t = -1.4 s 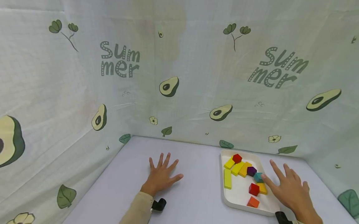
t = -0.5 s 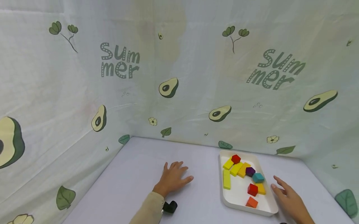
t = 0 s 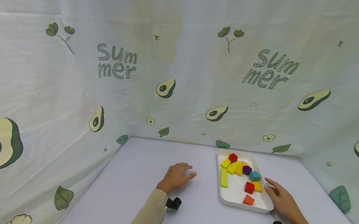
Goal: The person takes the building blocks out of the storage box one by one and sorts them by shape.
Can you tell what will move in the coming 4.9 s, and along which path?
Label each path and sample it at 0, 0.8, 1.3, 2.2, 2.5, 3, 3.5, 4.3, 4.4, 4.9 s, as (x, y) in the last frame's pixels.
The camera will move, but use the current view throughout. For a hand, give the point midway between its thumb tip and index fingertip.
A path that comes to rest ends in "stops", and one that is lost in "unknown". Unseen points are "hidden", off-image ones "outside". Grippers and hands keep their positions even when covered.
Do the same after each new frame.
left hand: (195, 173) (204, 167) (216, 165) (245, 178) (248, 182) (250, 188) (251, 197) (253, 201) (253, 202) (250, 204)
right hand: (269, 185) (265, 186) (264, 186) (263, 187) (263, 187) (260, 189) stops

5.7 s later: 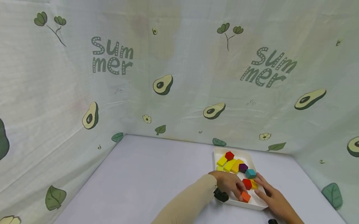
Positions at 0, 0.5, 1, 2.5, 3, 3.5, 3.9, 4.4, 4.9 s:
orange cube block: (245, 197) (247, 189) (245, 183) (233, 174) (224, 168) (213, 165) (208, 166) (204, 165) (203, 164)
left hand: (247, 200) (250, 192) (248, 186) (236, 176) (227, 170) (216, 167) (210, 168) (206, 167) (205, 165)

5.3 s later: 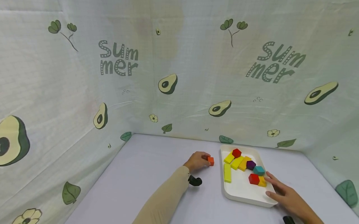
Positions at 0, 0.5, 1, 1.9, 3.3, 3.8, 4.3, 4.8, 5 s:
left hand: (212, 163) (211, 156) (222, 153) (245, 164) (258, 180) (257, 182) (258, 183) (256, 179) (255, 178)

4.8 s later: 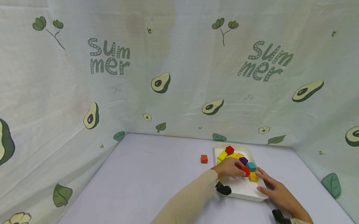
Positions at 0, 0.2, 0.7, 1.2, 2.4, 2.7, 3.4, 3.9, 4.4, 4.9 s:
red cube block: (245, 172) (244, 170) (241, 167) (234, 164) (220, 157) (214, 156) (203, 156) (198, 156) stops
left hand: (248, 175) (247, 174) (244, 169) (237, 164) (223, 157) (217, 156) (205, 156) (200, 158) stops

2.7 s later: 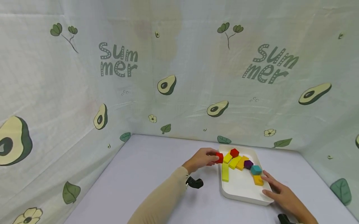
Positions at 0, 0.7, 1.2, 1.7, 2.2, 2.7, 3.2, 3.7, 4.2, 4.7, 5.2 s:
red cube block: (219, 158) (207, 157) (202, 158) (200, 158) (200, 160) (202, 160) stops
left hand: (222, 158) (209, 158) (204, 160) (201, 160) (202, 160) (203, 161) (204, 161) (208, 163) (207, 159) (203, 151) (212, 149)

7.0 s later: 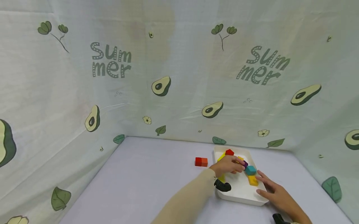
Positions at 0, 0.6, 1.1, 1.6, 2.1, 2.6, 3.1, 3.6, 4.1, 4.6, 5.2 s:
teal polygonal block: (250, 170) (250, 170) (251, 171) (252, 170) (252, 170) (249, 168) (246, 167) (244, 168) (243, 167) (241, 165) (239, 166)
left hand: (247, 169) (251, 172) (253, 172) (254, 173) (254, 173) (251, 170) (249, 167) (249, 169) (247, 168) (245, 167) (243, 167)

